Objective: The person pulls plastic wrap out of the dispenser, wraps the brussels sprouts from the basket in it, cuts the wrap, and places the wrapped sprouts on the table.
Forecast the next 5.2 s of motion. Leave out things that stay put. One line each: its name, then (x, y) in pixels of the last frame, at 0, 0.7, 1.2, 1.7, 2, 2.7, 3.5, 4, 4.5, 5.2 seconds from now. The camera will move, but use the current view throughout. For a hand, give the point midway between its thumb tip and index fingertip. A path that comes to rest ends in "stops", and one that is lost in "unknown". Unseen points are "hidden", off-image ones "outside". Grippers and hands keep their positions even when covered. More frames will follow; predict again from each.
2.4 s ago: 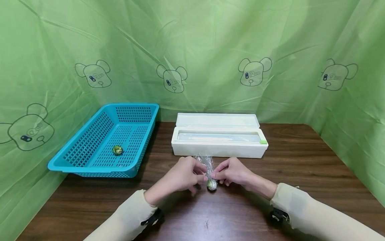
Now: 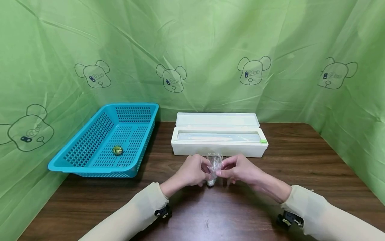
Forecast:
right hand: (216, 176) (215, 193) (212, 195) (214, 183) (213, 179) (212, 177) (208, 180) (208, 181) (209, 176) (209, 182)

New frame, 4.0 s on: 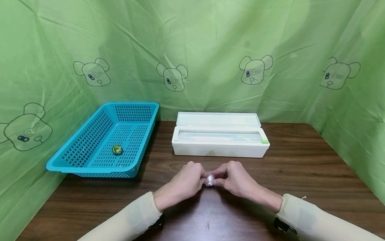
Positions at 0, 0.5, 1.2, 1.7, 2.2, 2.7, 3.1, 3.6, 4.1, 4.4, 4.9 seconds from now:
right hand: (209, 182) (210, 177) (210, 182) (211, 181) (212, 181) (212, 184) (213, 180) (215, 179) (215, 183) (214, 188) (214, 189)

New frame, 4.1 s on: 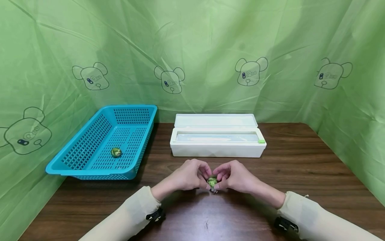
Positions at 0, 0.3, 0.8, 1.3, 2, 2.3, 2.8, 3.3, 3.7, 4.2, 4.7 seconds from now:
plastic-wrapped brussels sprout: (212, 182) (212, 183) (212, 183) (213, 184) (212, 184) (212, 184) (217, 183) (235, 178) (246, 176) (250, 174) (265, 170)
left hand: (209, 186) (211, 187) (211, 187) (211, 187) (204, 182) (203, 181) stops
right hand: (213, 183) (212, 188) (212, 189) (212, 188) (212, 187) (212, 187) (217, 185) (236, 180) (246, 178) (251, 176) (266, 171)

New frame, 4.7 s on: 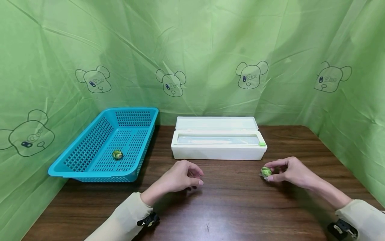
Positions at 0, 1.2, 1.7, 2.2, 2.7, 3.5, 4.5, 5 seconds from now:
plastic-wrapped brussels sprout: (266, 173) (281, 166) (283, 165) stops
left hand: (202, 182) (202, 181) (202, 181) (202, 182) (202, 181) (202, 182) (188, 138) (191, 139)
right hand: (267, 174) (284, 166) (286, 165) (286, 164) (284, 162) (285, 161) (257, 147) (251, 143)

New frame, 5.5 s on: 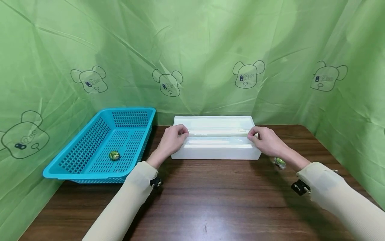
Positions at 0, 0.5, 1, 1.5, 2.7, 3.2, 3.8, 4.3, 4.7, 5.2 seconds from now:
clear plastic wrap sheet: (218, 138) (217, 136) (218, 136) (218, 136) (219, 132) (219, 129) (219, 125) (220, 122) (220, 120) (220, 118)
left hand: (187, 134) (186, 131) (186, 134) (185, 131) (184, 124) (183, 120) (183, 114) (183, 109) (182, 106) (182, 103)
right hand: (249, 138) (246, 132) (250, 133) (251, 131) (254, 125) (256, 121) (260, 114) (262, 109) (263, 105) (265, 102)

